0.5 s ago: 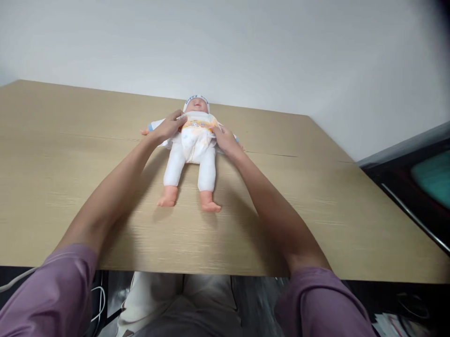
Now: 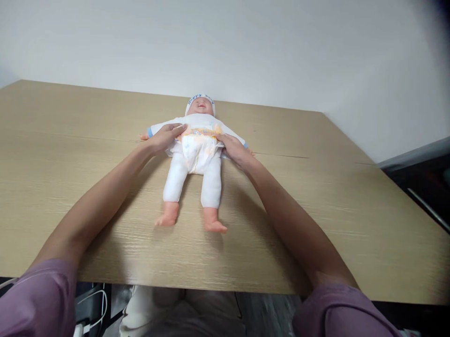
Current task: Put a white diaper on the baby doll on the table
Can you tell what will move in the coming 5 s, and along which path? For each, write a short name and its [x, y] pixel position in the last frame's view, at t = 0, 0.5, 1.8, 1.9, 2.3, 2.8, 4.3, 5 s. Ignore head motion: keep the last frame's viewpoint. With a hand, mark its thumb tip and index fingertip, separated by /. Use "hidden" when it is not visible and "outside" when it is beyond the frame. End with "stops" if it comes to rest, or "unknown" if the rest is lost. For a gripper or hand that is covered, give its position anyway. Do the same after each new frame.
white diaper with orange print: [199, 150] [197, 169] [199, 175] stops
left hand: [191, 124]/[184, 136] [186, 136]/[180, 140] [225, 176]/[224, 158] [225, 176]/[224, 156] [221, 173]/[224, 153] [221, 168]/[225, 139] [182, 151]/[180, 161] [182, 151]/[178, 150]

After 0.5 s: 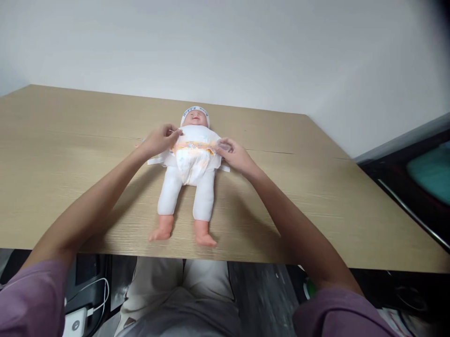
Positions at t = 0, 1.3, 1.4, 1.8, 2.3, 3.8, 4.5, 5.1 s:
left hand: [183, 133]/[178, 137] [217, 167]/[216, 152] [217, 167]/[216, 151] [214, 165]/[216, 147] [213, 159]/[216, 135] [180, 145]/[178, 154] [179, 145]/[176, 146] [180, 153]/[187, 149]

